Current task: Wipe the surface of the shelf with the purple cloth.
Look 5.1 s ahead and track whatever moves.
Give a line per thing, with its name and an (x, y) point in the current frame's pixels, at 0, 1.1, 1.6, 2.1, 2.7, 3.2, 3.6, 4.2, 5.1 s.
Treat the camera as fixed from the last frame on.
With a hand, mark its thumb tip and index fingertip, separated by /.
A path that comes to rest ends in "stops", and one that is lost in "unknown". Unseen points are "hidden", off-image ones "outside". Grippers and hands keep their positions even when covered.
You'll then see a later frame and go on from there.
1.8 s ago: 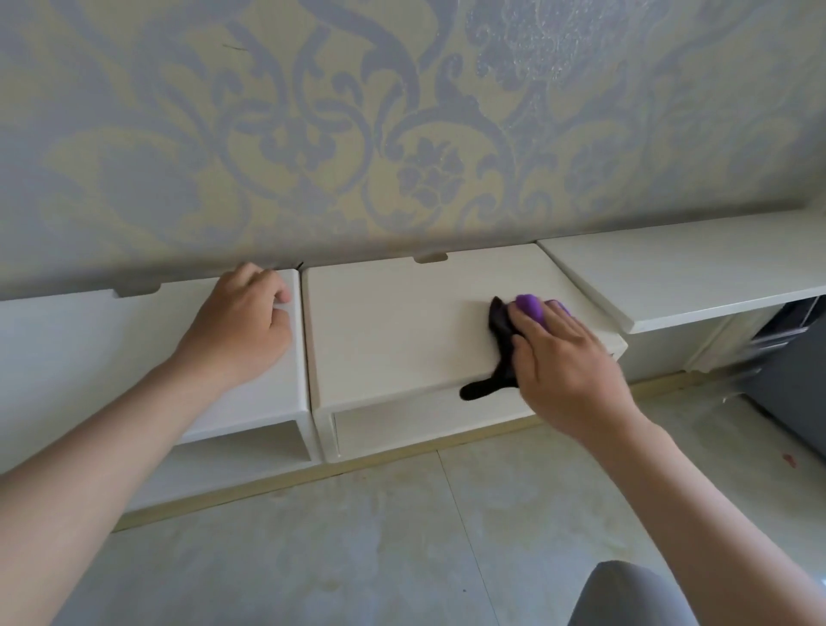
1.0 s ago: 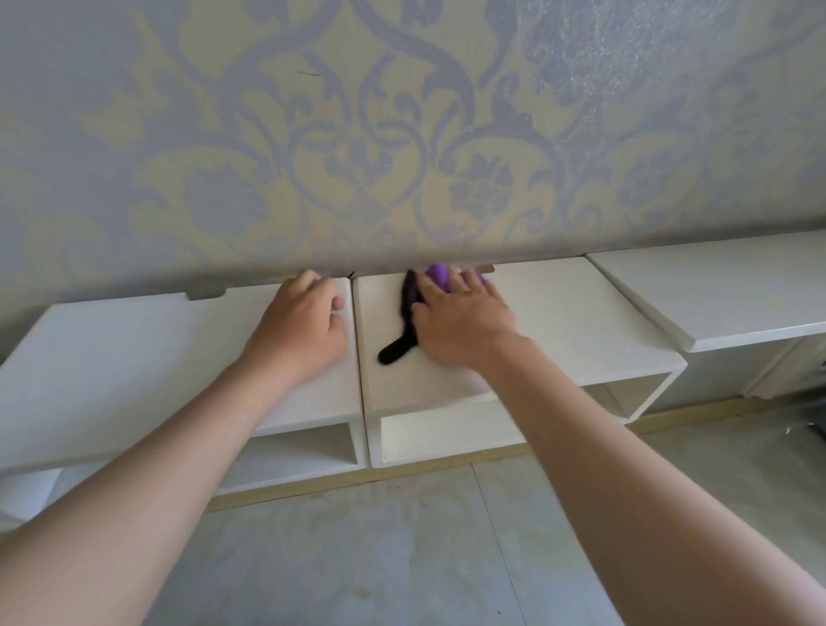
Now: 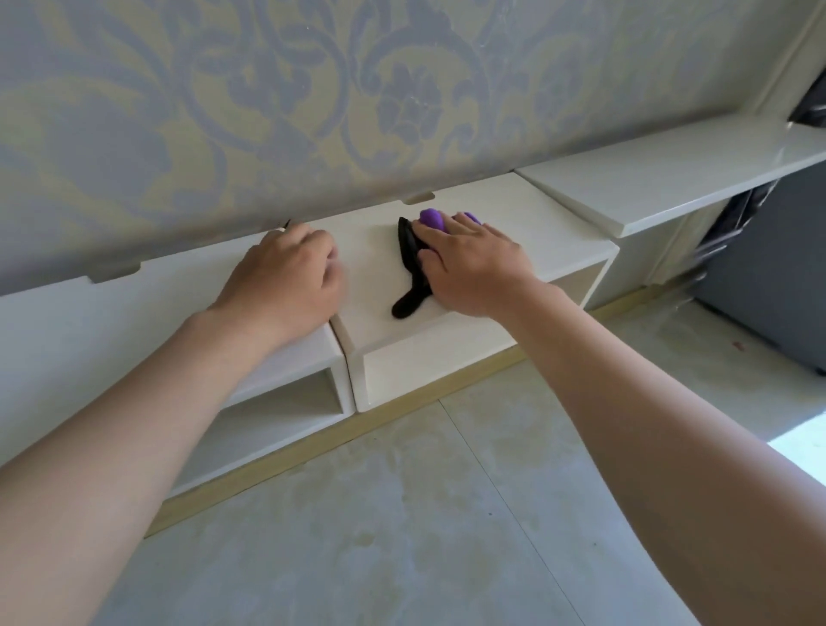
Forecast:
purple cloth with black trim: (430, 240) (501, 295) (437, 302) (372, 293) (475, 264) (433, 286) (367, 361) (475, 277) (408, 277)
left hand: (337, 261)/(327, 268) (427, 438)/(405, 385) (406, 432)/(400, 385) (406, 417)/(406, 395) (391, 332)/(379, 286) (387, 330)/(376, 286) (389, 329)/(377, 287) (385, 327)/(380, 288) (394, 328)/(401, 300)
right hand: (427, 243)/(416, 218) (507, 291)/(501, 283) (424, 350)/(405, 285) (367, 325)/(363, 303) (475, 276)/(475, 260) (411, 321)/(416, 277) (374, 380)/(364, 363) (475, 284)/(481, 261) (411, 297)/(412, 273)

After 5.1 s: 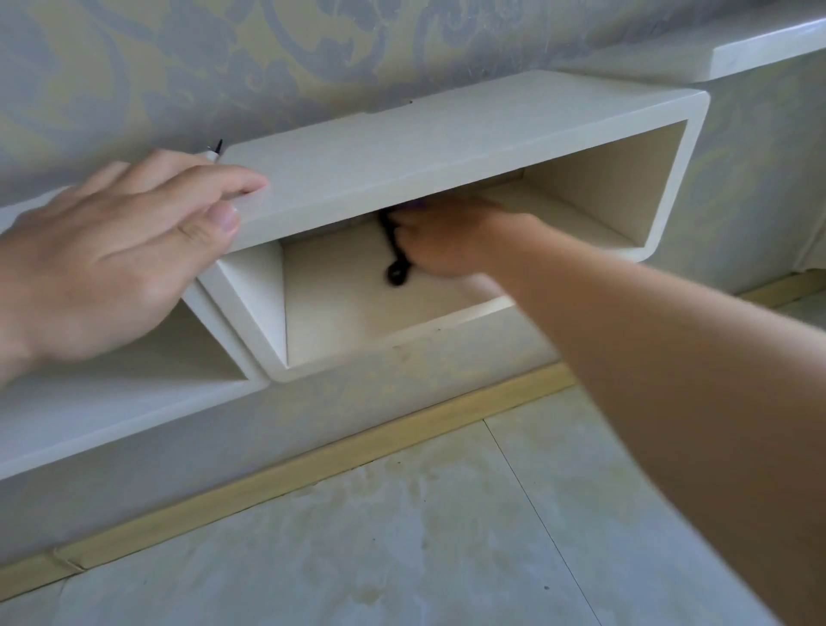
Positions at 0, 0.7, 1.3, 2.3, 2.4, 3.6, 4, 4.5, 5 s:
purple cloth with black trim: (395, 227) (462, 237) (309, 318) (285, 315) (265, 306) (122, 157) outside (25, 186) (87, 184)
left hand: (219, 182)/(276, 168) (214, 188)/(266, 167) (191, 190)/(260, 187) outside/(18, 238) outside outside outside outside outside
right hand: (395, 249)/(407, 227) (461, 275)/(464, 261) (291, 357)/(303, 317) (304, 288)/(292, 334) (284, 294)/(265, 350) (58, 161)/(165, 174) outside outside/(45, 212) (27, 221)/(131, 209)

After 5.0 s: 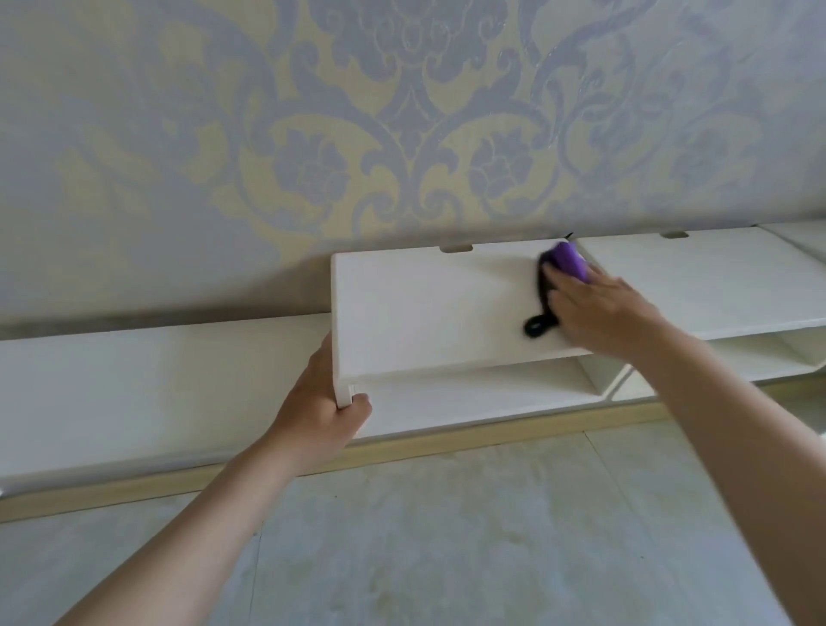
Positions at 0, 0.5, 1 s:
purple cloth with black trim: (561, 274) (346, 332) (528, 416)
left hand: (362, 395)/(360, 335) (377, 395)/(377, 354) (359, 392)/(352, 343)
right hand: (550, 296)/(548, 281) (344, 362)/(333, 332) (544, 426)/(522, 409)

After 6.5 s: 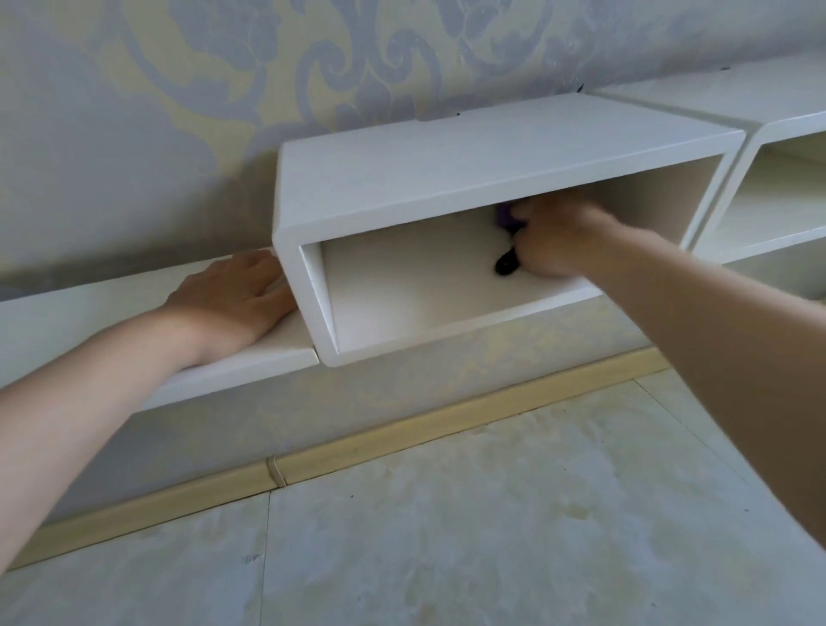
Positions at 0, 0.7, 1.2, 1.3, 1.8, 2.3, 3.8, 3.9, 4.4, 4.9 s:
purple cloth with black trim: (514, 225) (585, 253) (252, 415) (145, 393) (238, 295) (223, 285) outside (110, 297) outside outside
left hand: (297, 289)/(291, 289) (288, 272)/(289, 272) (133, 358)/(148, 328) (72, 375)/(93, 344) outside/(36, 339) outside outside outside outside outside
right hand: (517, 236)/(509, 227) (617, 276)/(585, 248) (284, 391)/(197, 417) (192, 377)/(89, 380) (211, 333)/(238, 276) (204, 318)/(225, 272) outside/(14, 322) (105, 309)/(117, 282) outside outside

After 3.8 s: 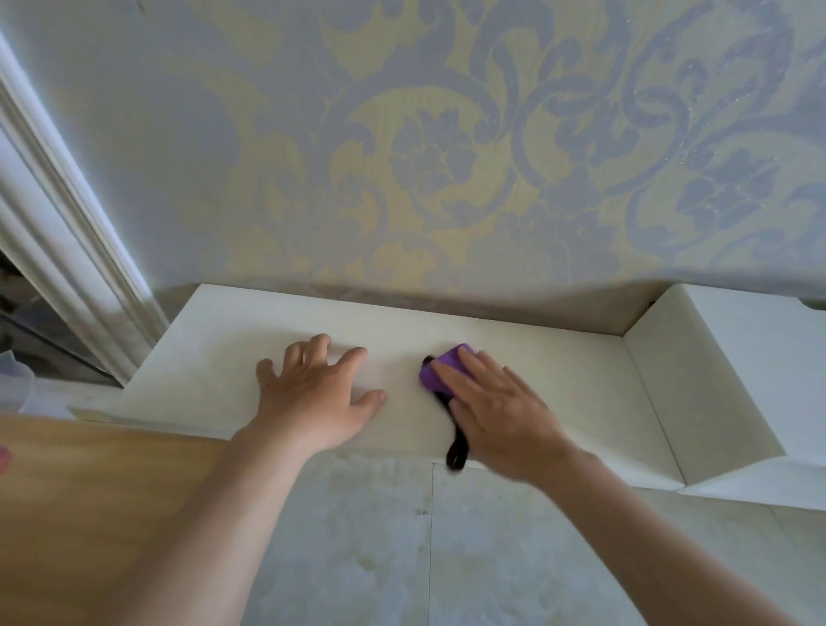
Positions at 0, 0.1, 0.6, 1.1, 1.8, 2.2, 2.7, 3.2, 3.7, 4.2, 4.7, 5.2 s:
purple cloth with black trim: (448, 376) (484, 345) (434, 386) (410, 380) (353, 339) (413, 360) (345, 328) (205, 302) (268, 350) (313, 398) (169, 330) (306, 326)
left hand: (383, 385)/(366, 350) (380, 385)/(364, 351) (384, 378)/(364, 349) (359, 374)/(362, 349) (395, 351)/(362, 311) (444, 366)/(435, 324) (393, 331)/(355, 306) (218, 301)/(173, 290) (301, 357)/(286, 316) (373, 400)/(326, 360) (231, 317)/(173, 319) (366, 324)/(325, 294)
right hand: (460, 392)/(439, 355) (490, 361)/(482, 329) (432, 426)/(422, 379) (405, 415)/(395, 369) (520, 380)/(528, 338) stops

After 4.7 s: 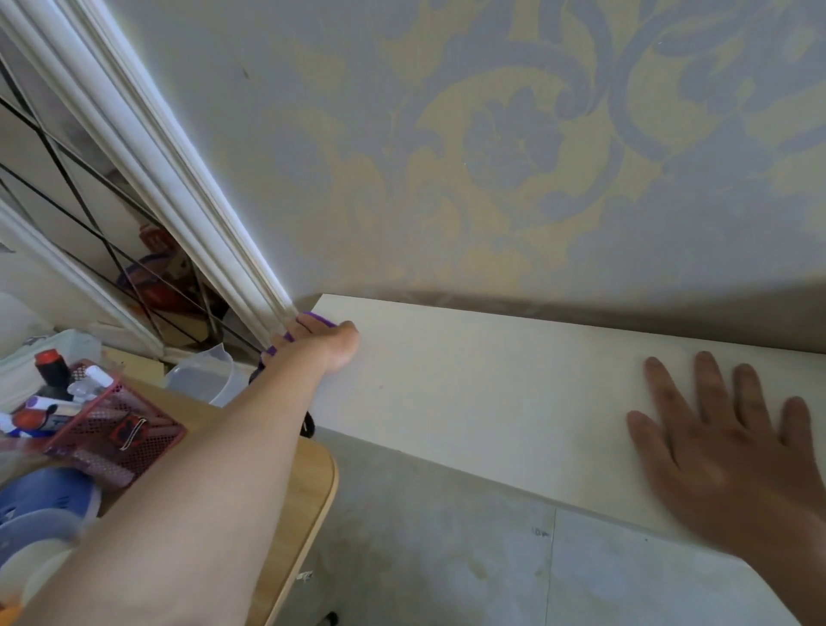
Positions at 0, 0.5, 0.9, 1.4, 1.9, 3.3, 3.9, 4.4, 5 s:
purple cloth with black trim: (294, 337) (401, 335) (353, 360) (352, 381) (263, 389) (608, 445) (281, 488) (236, 428) (265, 490)
left hand: (339, 326)/(300, 327) (458, 334)/(421, 303) (408, 361)/(368, 327) (405, 377)/(364, 348) (335, 339)/(268, 349) (561, 456)/(601, 434) (228, 474)/(278, 430) (163, 456)/(147, 431) (122, 406)/(136, 394)
right hand: (650, 412)/(658, 356) (645, 414)/(656, 357) (653, 415)/(662, 359) (649, 414)/(659, 358) (649, 414)/(661, 357) (652, 471)/(613, 417) (326, 487)/(320, 433) (281, 421)/(277, 422) (284, 452)/(280, 435)

